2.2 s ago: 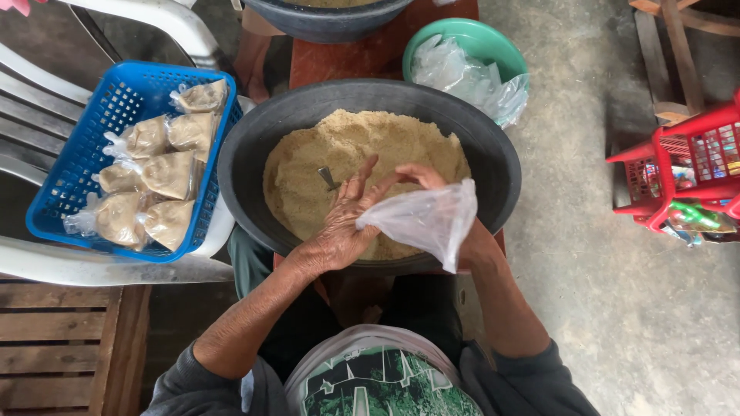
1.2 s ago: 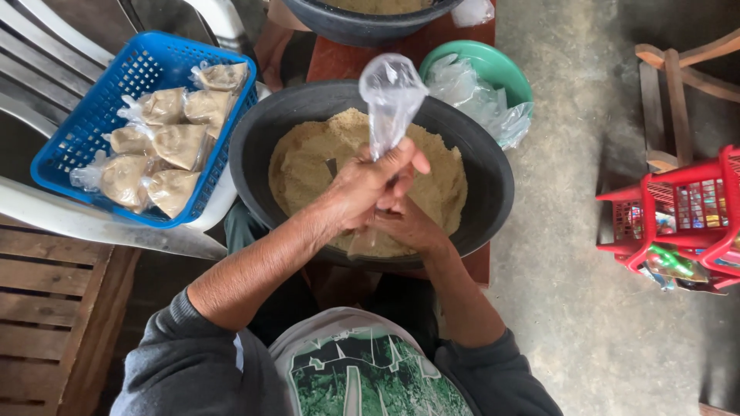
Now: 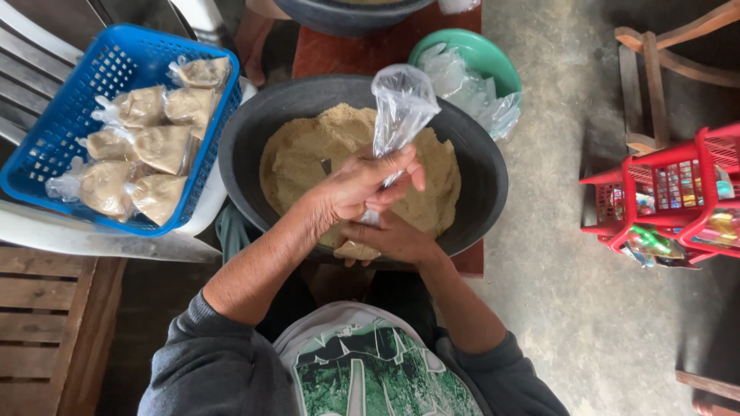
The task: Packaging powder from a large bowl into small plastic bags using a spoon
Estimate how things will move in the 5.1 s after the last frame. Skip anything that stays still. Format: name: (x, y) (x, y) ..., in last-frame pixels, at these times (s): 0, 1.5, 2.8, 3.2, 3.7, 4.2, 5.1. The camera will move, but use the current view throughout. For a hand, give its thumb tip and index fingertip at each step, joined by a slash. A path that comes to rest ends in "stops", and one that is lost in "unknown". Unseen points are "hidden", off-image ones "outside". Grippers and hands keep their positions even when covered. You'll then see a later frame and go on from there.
small plastic bag of powder: (365, 229) (367, 198) (405, 229) (381, 189) (386, 210) (384, 241) (382, 228)
left hand: (405, 144)/(416, 184) (354, 98)/(383, 129) (310, 170)/(319, 144) (407, 221)/(418, 231) (370, 176)/(376, 190) (365, 172)/(368, 169) (392, 231)/(385, 222)
right hand: (347, 231)/(342, 230) (359, 219)/(355, 209) (413, 233)/(405, 226) (408, 175)/(400, 169) (415, 209)/(402, 209) (399, 243)/(386, 234) (408, 218)/(395, 210)

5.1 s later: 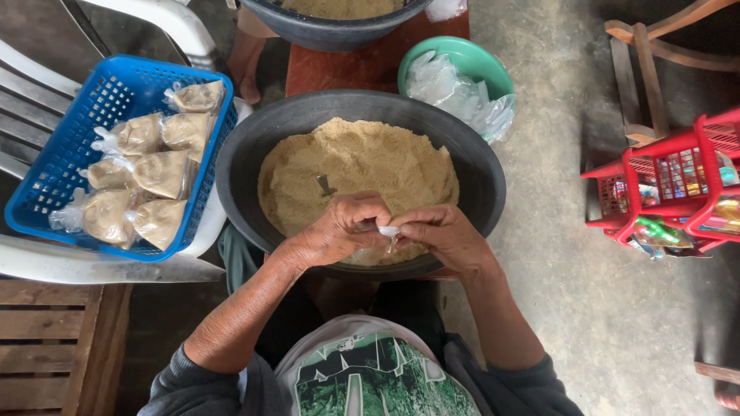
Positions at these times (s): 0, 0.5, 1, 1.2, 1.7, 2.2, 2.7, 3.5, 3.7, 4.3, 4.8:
small plastic bag of powder: (379, 240) (378, 227) (378, 220) (382, 221) (385, 226) (391, 246) (387, 232) (385, 258) (379, 248) (378, 223) (376, 224)
left hand: (389, 243)/(382, 235) (389, 239)/(379, 212) (388, 241)/(360, 178) (388, 244)/(360, 179) (388, 260)/(383, 200) (390, 230)/(390, 223) (390, 226)/(389, 223) (392, 227)/(395, 249) (381, 219)/(397, 216) (345, 197)/(361, 179) (359, 241)/(363, 229)
right hand: (405, 229)/(391, 221) (397, 215)/(395, 184) (412, 212)/(418, 181) (419, 210)/(427, 183) (412, 219)/(418, 197) (405, 217)/(411, 197) (400, 214)/(404, 195) (397, 213)/(406, 193) (402, 211)/(397, 181) (389, 243)/(380, 227) (389, 256)/(383, 233)

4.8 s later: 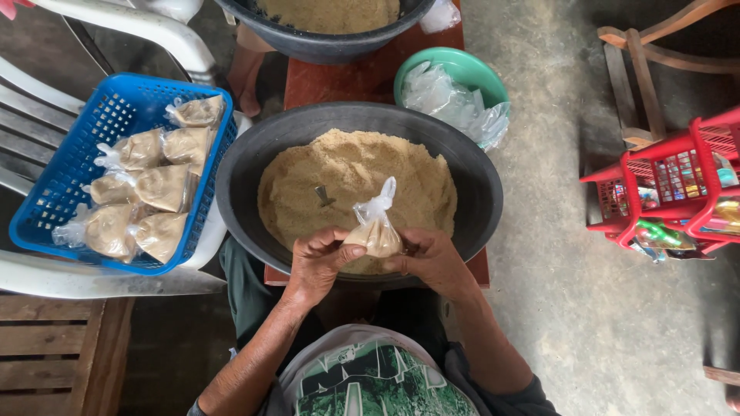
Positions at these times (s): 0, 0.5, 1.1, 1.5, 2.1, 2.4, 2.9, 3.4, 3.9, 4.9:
small plastic bag of powder: (375, 233) (377, 235) (376, 241) (373, 239) (371, 241) (377, 234) (345, 218) (157, 98) (202, 109) (207, 106)
left hand: (358, 251)/(361, 239) (373, 254)/(372, 247) (370, 248)/(371, 240) (365, 231)/(368, 230) (368, 244)/(365, 228) (370, 232)/(362, 219) (335, 207)/(332, 192) (135, 83)/(122, 85) (191, 90)/(174, 93) (231, 91)/(200, 65)
right hand: (388, 265)/(381, 243) (383, 260)/(380, 247) (387, 258)/(383, 242) (389, 249)/(384, 227) (375, 252)/(375, 244) (374, 251)/(375, 236) (385, 249)/(379, 229) (391, 247)/(387, 222) (392, 230)/(389, 215) (389, 233)/(385, 215)

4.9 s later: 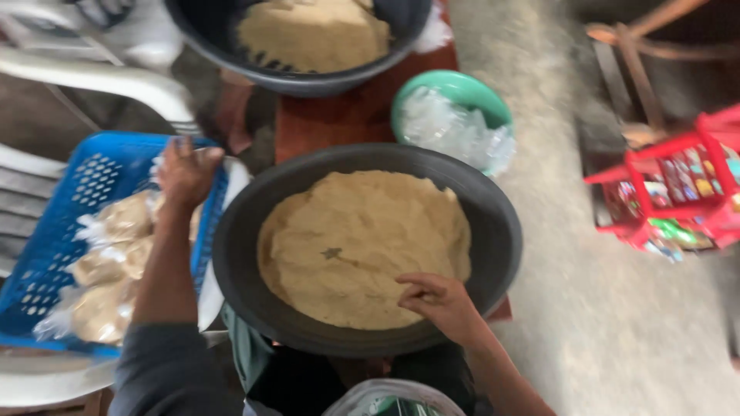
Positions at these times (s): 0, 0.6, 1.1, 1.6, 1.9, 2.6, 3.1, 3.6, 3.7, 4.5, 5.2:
clear plastic bag: hidden hidden hidden hidden (445, 134) (477, 130) (423, 321) (406, 338) (404, 329) (399, 348) (392, 305)
left hand: (219, 151)/(183, 126) (335, 330)/(318, 319) (358, 317)/(354, 308) (357, 310)/(352, 299) (356, 308)/(351, 297) (359, 307)/(356, 298) (386, 365)/(372, 286) (365, 366)/(366, 323) (389, 370)/(378, 322) (376, 334)/(375, 329) (339, 317)/(327, 293)
right hand: (407, 299)/(401, 278) (438, 284)/(436, 263) (481, 147)/(483, 136) (436, 119)/(430, 118) (424, 118)/(423, 118) (480, 114)/(480, 100) (458, 298)/(455, 289) (442, 316)/(431, 307) (442, 308)/(433, 300) (432, 348)/(435, 320) (445, 314)/(442, 305)

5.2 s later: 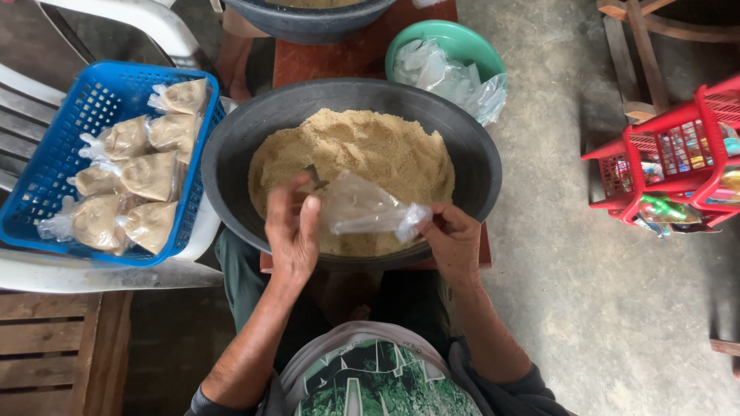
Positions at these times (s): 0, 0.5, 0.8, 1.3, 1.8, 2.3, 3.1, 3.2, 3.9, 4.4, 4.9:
clear plastic bag: (368, 209) (370, 189) (377, 198) (378, 205) (378, 206) (379, 179) (374, 191) (374, 202) (380, 196) (418, 179) (438, 171)
metal spoon: (314, 177) (314, 177) (314, 177) (314, 177) (314, 177) (314, 177) (314, 177) (314, 177) (314, 177) (311, 170) (344, 169)
left hand: (314, 203)/(305, 183) (385, 224)/(370, 209) (367, 220)/(364, 211) (354, 226)/(354, 213) (351, 212)/(346, 206) (363, 219)/(359, 197) (346, 199)/(354, 174) (367, 211)/(359, 178) (377, 225)/(384, 211) (323, 182)/(313, 152) (343, 147)/(338, 140)
right hand: (417, 219)/(415, 210) (399, 226)/(407, 220) (382, 243)/(389, 228) (394, 230)/(405, 236) (390, 214)/(405, 203) (387, 222)/(379, 206) (382, 230)/(373, 224) (390, 221)/(382, 206) (400, 202)/(384, 180) (431, 187)/(427, 162) (458, 180)/(449, 153)

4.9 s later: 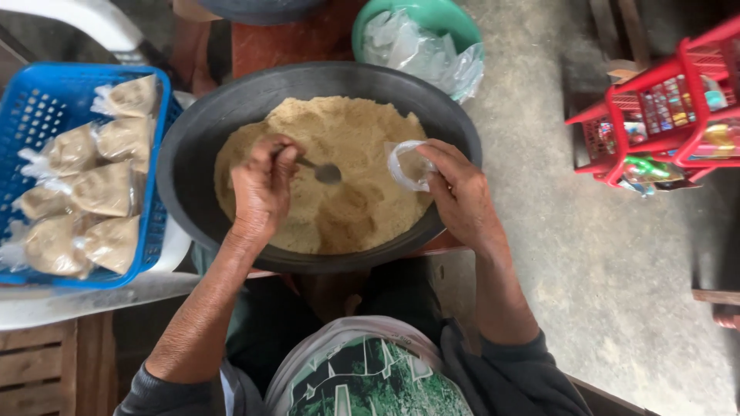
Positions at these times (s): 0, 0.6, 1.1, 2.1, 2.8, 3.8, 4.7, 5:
clear plastic bag: (410, 165) (421, 163) (419, 170) (360, 194) (385, 179) (401, 175) (365, 196) (357, 194)
metal spoon: (312, 166) (350, 177) (330, 186) (315, 166) (316, 164) (328, 207) (299, 171) (318, 169)
left hand: (304, 148)/(298, 140) (328, 154)/(331, 159) (304, 159)/(308, 163) (290, 130)/(298, 140) (280, 157)/(284, 149) (306, 185)/(312, 190) (251, 133)/(261, 136) (294, 135)/(302, 148)
right hand: (432, 173)/(420, 145) (443, 168)/(428, 147) (436, 167)/(423, 153) (382, 196)/(362, 176) (402, 185)/(388, 160) (418, 177)/(405, 155) (380, 201)/(357, 174) (374, 202)/(354, 173)

